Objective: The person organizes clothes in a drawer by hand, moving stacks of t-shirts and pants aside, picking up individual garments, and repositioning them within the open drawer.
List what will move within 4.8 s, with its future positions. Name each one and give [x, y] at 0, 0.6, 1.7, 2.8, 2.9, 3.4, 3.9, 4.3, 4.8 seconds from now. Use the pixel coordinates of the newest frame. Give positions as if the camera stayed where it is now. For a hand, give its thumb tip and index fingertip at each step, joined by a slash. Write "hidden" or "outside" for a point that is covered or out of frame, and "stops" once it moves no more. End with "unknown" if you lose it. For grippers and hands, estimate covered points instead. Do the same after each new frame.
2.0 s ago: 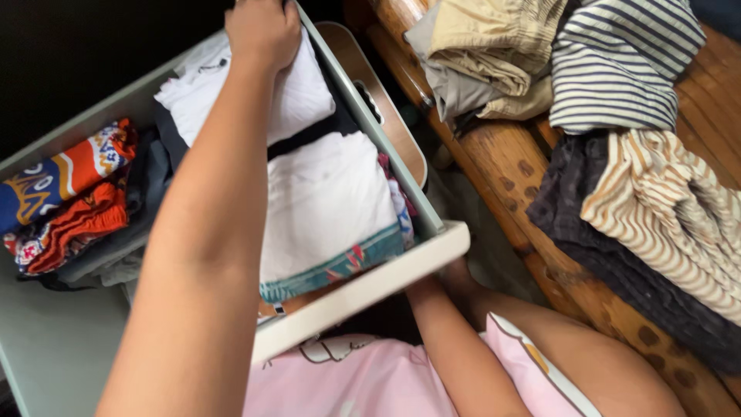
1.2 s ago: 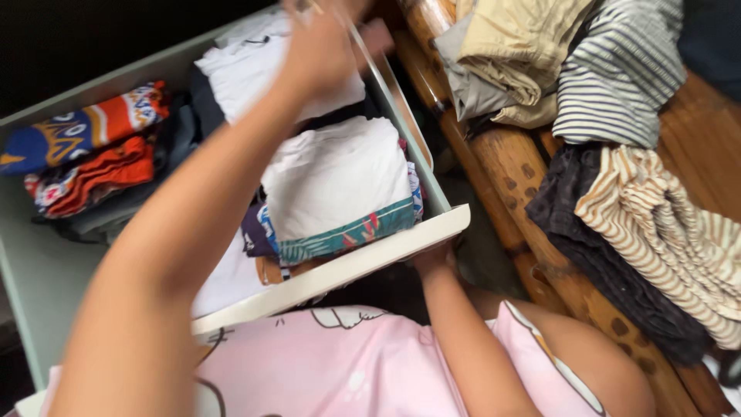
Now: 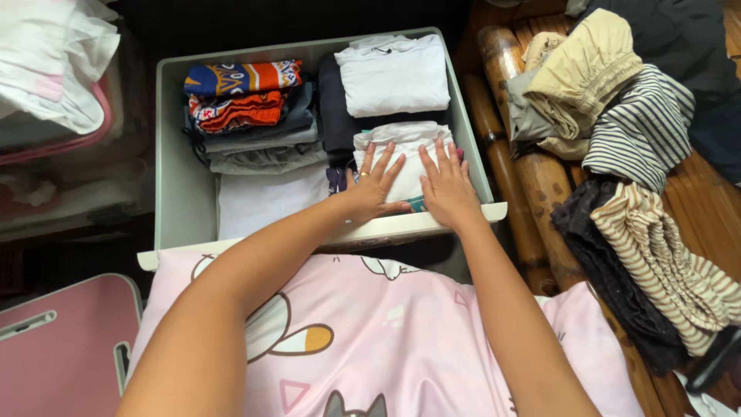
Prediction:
gray plastic drawer: [318, 145] [322, 146] [327, 145] [347, 157] [351, 155] [367, 147] [341, 144] [336, 146] [336, 139]
teal and white Hollister t-shirt: [402, 164] [411, 164] [424, 170] stops
left hand: [410, 213]/[405, 158] [398, 202]/[407, 162] [145, 241]/[178, 245] [218, 258]/[201, 265] [207, 269]/[217, 264] [137, 249]/[157, 235] [181, 195]/[159, 159] [189, 193]/[168, 159] [188, 195]/[164, 161]
right hand: [423, 178]/[422, 146] [500, 185]/[505, 190] [556, 171]/[540, 188] [516, 198]/[516, 157] [515, 197]/[515, 163] [534, 181]/[503, 190] [485, 212]/[469, 215] [466, 214]/[453, 214] [521, 166]/[496, 170]

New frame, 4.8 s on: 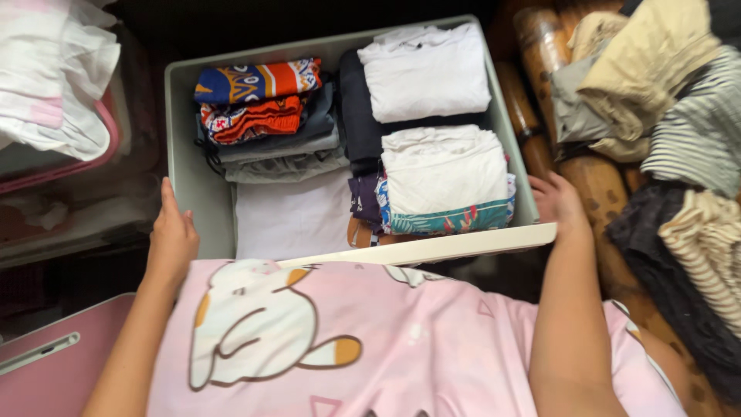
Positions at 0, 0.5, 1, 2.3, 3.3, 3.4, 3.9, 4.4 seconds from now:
teal and white Hollister t-shirt: [445, 180] [445, 180] [448, 181] [462, 120] [476, 92] [476, 93] [532, 68] [524, 75]
blue cartoon-print garment: [383, 202] [383, 202] [383, 202] [383, 202] [466, 209] [465, 209] [386, 111] [462, 208]
left hand: [189, 215]/[162, 180] [276, 198]/[266, 177] [312, 282]/[311, 255] [440, 158]/[414, 138] [441, 230]/[433, 201] [442, 225]/[439, 198] [370, 96]/[371, 68] [433, 222]/[437, 199]
right hand: [548, 171]/[519, 175] [486, 176]/[491, 141] [438, 216]/[426, 179] [502, 127]/[489, 111] [519, 101]/[521, 70] [519, 101]/[521, 71] [564, 79]/[583, 48] [555, 85]/[576, 56]

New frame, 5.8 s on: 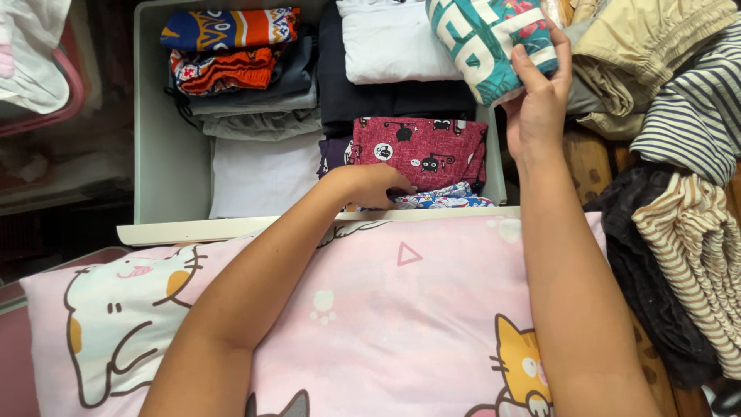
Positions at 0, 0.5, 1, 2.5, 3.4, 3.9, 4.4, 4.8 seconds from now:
teal and white Hollister t-shirt: [492, 41] [490, 38] [478, 41] [215, 153] [251, 143] stops
tan and white striped shorts: [695, 261] [695, 261] [695, 261] [621, 194] [372, 188] [373, 196] stops
black and white striped shorts: [692, 116] [692, 116] [692, 116] [692, 116] [692, 116] [699, 95] [695, 78] outside
left hand: [394, 210]/[418, 193] [416, 195]/[409, 131] [439, 194]/[459, 157] [207, 164]/[229, 133] [248, 154]/[264, 136] stops
right hand: [518, 50]/[546, 19] [517, 50]/[541, 19] [508, 61]/[526, 34] [697, 127]/[650, 83] [372, 198]/[383, 138] [623, 117]/[704, 75] [687, 109]/[722, 84] outside

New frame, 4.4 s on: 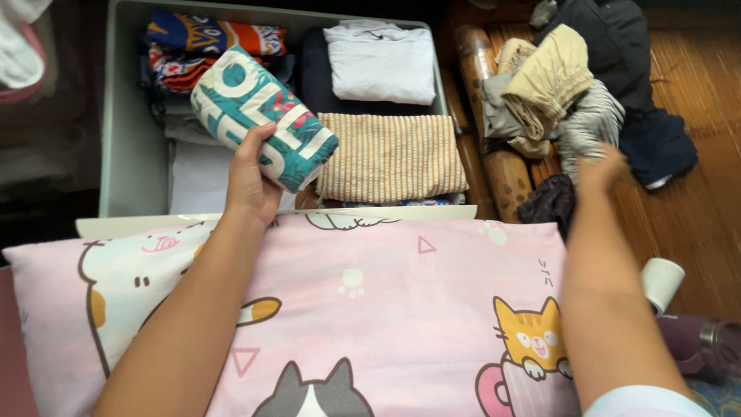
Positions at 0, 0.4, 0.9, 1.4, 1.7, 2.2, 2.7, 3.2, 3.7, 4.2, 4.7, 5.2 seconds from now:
teal and white Hollister t-shirt: [263, 118] [257, 121] [233, 120] [235, 116] [234, 116] [238, 116] [237, 120] [246, 117] [371, 178] [350, 177] [346, 174] [337, 151]
black and white striped shorts: [591, 127] [674, 127] [423, 114] [380, 159] [380, 158] [384, 159] [403, 131] [399, 167] [421, 185] [415, 185] [418, 182] [408, 175]
left hand: [268, 126]/[274, 117] [264, 127]/[268, 120] [238, 125]/[246, 117] [241, 121]/[246, 115] [238, 121]/[246, 115] [239, 122]/[250, 116] [239, 123]/[253, 117] [240, 121]/[256, 114] [358, 173]/[368, 181] [343, 172]/[350, 179] [338, 172]/[344, 178] [327, 149]/[333, 152]
right hand: [581, 152]/[602, 137] [713, 110]/[727, 94] [503, 97]/[495, 91] [410, 179]/[384, 133] [411, 171]/[373, 131] [399, 208]/[369, 152] [429, 109]/[409, 90] [416, 149]/[395, 129] [424, 208]/[404, 181] [412, 225]/[385, 178] [455, 223]/[423, 151] [440, 209]/[423, 133]

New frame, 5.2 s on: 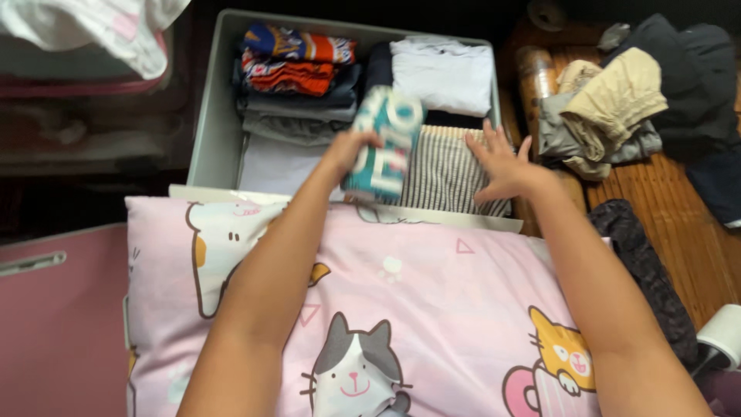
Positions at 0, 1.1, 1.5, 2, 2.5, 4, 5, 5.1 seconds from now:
teal and white Hollister t-shirt: [386, 144] [260, 67] [266, 71] [296, 84] [377, 122] [453, 157] stops
black and white striped shorts: [449, 174] [448, 163] [435, 163] [433, 171] [470, 180] stops
left hand: [377, 141]/[382, 145] [272, 77]/[283, 77] [282, 83]/[290, 84] [307, 95]/[308, 91] [374, 125]/[373, 122] [437, 142]/[422, 149] [463, 181]/[457, 137] [460, 187]/[456, 140]
right hand: [478, 208]/[466, 134] [423, 187]/[413, 143] [453, 148]/[483, 114] [416, 195]/[449, 132] [403, 121]/[383, 121] [473, 138]/[476, 136] [456, 150]/[468, 124] [457, 152]/[471, 124]

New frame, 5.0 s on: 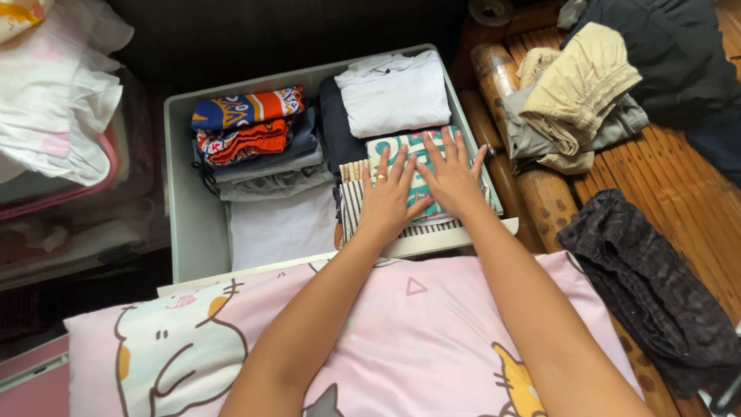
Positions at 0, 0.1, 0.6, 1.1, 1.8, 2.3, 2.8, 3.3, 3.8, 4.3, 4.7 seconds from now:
dark gray patterned shorts: [646, 287] [646, 287] [646, 287] [646, 287] [646, 287] [646, 287] [639, 266] [327, 267] [280, 194] [266, 198] [281, 216]
left hand: [432, 199]/[414, 155] [432, 205]/[415, 158] [409, 169]/[403, 137] [397, 103]/[392, 71] [401, 127]/[391, 95] [396, 212]/[363, 155] [369, 219]/[335, 176] [273, 210]/[339, 188] [293, 200]/[306, 186] [216, 207]/[192, 198] [241, 231]/[223, 206]
right hand: [419, 167]/[426, 136] [419, 169]/[427, 137] [415, 162]/[435, 127] [411, 86]/[413, 61] [415, 128]/[413, 96] [538, 198]/[589, 159] [559, 224]/[604, 176] [374, 276]/[354, 259] [359, 212]/[361, 180] [328, 176]/[334, 130] [325, 228]/[315, 169]

